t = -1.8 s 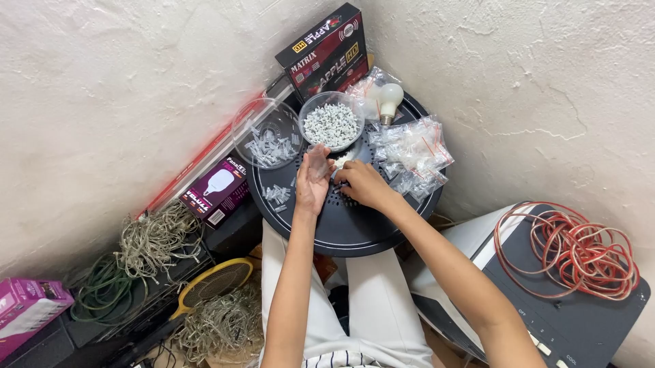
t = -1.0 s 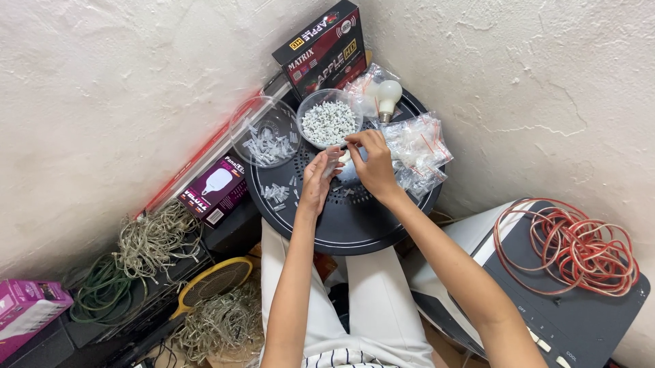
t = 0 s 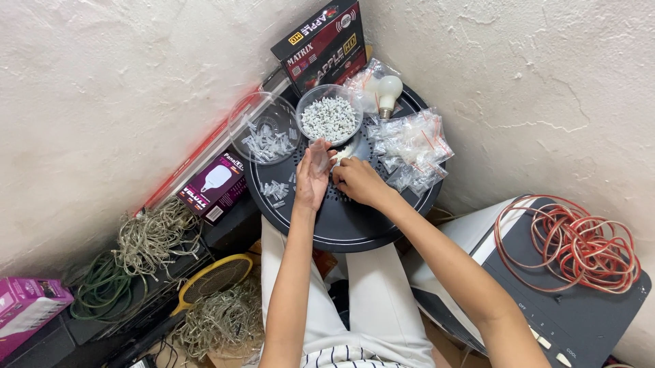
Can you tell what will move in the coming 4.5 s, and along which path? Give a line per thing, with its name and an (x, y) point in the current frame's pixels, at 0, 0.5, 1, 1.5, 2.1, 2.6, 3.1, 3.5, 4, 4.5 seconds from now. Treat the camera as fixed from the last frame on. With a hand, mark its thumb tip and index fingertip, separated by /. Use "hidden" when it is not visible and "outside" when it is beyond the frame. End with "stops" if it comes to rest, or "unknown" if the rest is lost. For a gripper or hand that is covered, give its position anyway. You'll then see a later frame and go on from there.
left hand: (308, 148)/(322, 137) (317, 150)/(331, 141) (316, 151)/(333, 142) (291, 156)/(311, 142) (312, 151)/(326, 143) (324, 153)/(338, 145) (300, 151)/(320, 140) (303, 152)/(323, 142) (320, 154)/(336, 147) (315, 151)/(334, 144)
right hand: (340, 186)/(340, 184) (348, 140)/(345, 140) (348, 143)/(340, 129) (348, 194)/(346, 186) (348, 158)/(348, 155) (349, 141)/(338, 136) (355, 186)/(354, 180) (351, 165)/(350, 162) (343, 145)/(338, 137) (345, 147)/(337, 140)

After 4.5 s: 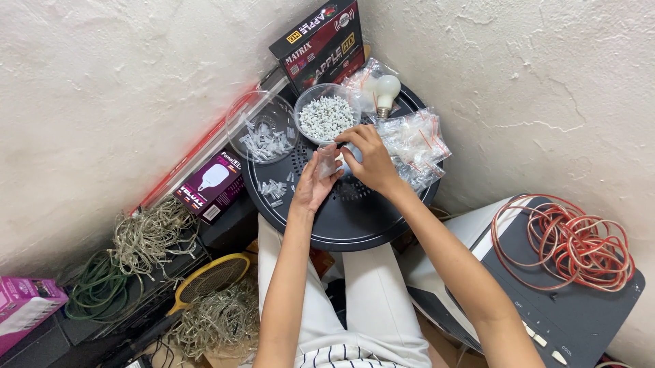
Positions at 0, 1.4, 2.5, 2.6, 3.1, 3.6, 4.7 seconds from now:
small clear zip bag: (326, 163) (337, 167) (340, 168) (340, 168) (341, 171) (349, 163) (395, 179)
left hand: (314, 151)/(332, 145) (330, 151)/(336, 157) (337, 155)/(337, 157) (336, 155)/(336, 157) (339, 157)/(339, 163) (332, 153)/(341, 158) (320, 153)/(332, 159)
right hand: (344, 148)/(336, 140) (339, 152)/(339, 150) (338, 156)/(340, 155) (339, 157)/(340, 157) (344, 161)/(342, 161) (355, 147)/(354, 156) (343, 158)/(341, 148)

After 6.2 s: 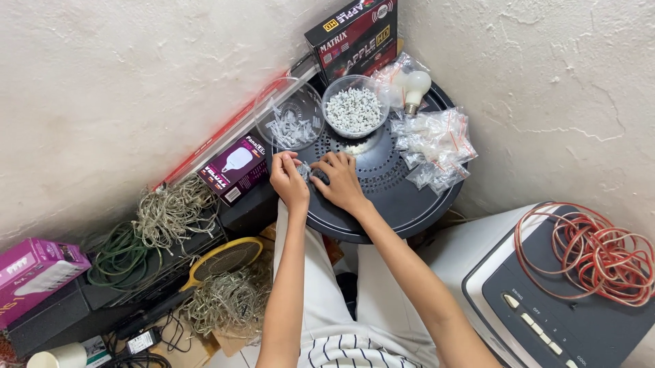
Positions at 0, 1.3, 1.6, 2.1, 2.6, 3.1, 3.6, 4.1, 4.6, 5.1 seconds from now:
left hand: (286, 154)/(297, 157) (294, 154)/(304, 159) (296, 155)/(305, 161) (300, 159)/(310, 156) (303, 161)/(310, 159) (309, 162)/(316, 159) (311, 163)/(320, 163) (351, 152)/(350, 151) (357, 148)/(356, 149) (358, 129)/(359, 133)
right hand: (312, 176)/(313, 169) (322, 162)/(320, 159) (322, 164)/(321, 159) (320, 170)/(318, 165) (322, 169)/(317, 165) (330, 160)/(333, 161) (351, 154)/(352, 153) (350, 152)/(351, 149) (360, 152)/(358, 152) (355, 150)/(353, 150)

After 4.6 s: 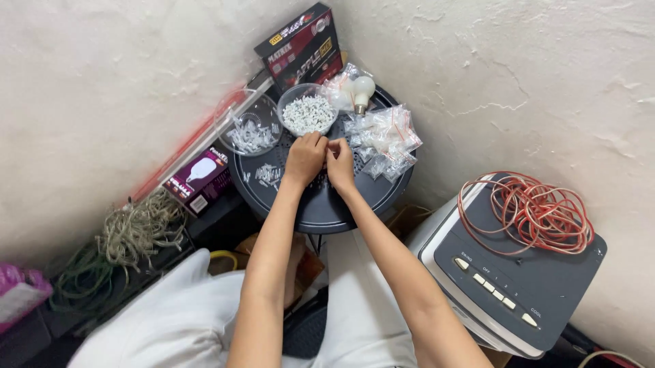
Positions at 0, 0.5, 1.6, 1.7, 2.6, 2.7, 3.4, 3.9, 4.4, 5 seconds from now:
left hand: (324, 143)/(323, 143) (326, 133)/(328, 137) (333, 160)/(333, 154) (333, 159)/(333, 154) (329, 160)/(328, 160) (331, 159)/(329, 159) (291, 157)/(290, 155) (285, 164)/(285, 162) (291, 153)/(292, 158) (290, 156)/(292, 158)
right hand: (328, 148)/(326, 148) (323, 146)/(322, 147) (337, 156)/(338, 152) (339, 156)/(339, 153) (340, 161)/(339, 160) (341, 162)/(339, 160) (318, 168)/(317, 161) (302, 173)/(304, 168) (320, 163)/(322, 161) (332, 158)/(331, 156)

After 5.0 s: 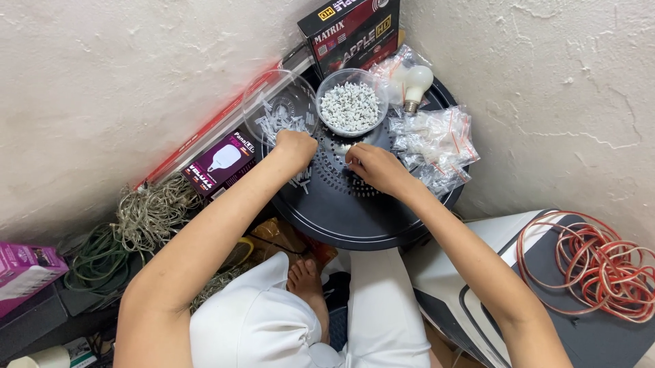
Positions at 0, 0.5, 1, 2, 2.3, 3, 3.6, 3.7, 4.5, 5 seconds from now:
left hand: (299, 151)/(301, 154) (345, 167)/(344, 166) (352, 176)/(356, 164) (286, 152)/(286, 146) (287, 158)/(290, 151) (287, 152)/(292, 150) (290, 149)/(291, 153) (291, 149)/(292, 151) (325, 160)/(333, 145) (328, 166)/(336, 153)
right hand: (352, 166)/(351, 163) (369, 166)/(369, 163) (372, 173)/(371, 168) (319, 170)/(319, 168) (302, 169)/(300, 167) (304, 178)/(305, 173) (297, 176)/(305, 174) (298, 177)/(306, 174) (348, 150)/(348, 151) (359, 165)/(360, 159)

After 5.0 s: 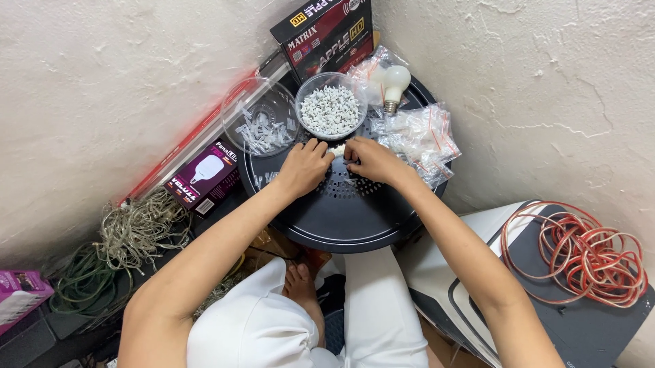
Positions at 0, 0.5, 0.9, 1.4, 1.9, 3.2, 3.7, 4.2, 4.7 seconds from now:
left hand: (320, 168)/(327, 155) (324, 152)/(323, 153) (306, 153)/(305, 148) (278, 168)/(278, 163) (277, 163)/(281, 164) (311, 169)/(308, 163) (320, 176)/(318, 165) (316, 161)/(314, 151) (315, 158)/(315, 155)
right hand: (351, 166)/(351, 159) (350, 161)/(351, 153) (343, 155)/(343, 155) (303, 184)/(299, 179) (292, 181)/(293, 184) (329, 167)/(329, 165) (335, 173)/(334, 169) (348, 158)/(349, 152) (350, 158)/(352, 153)

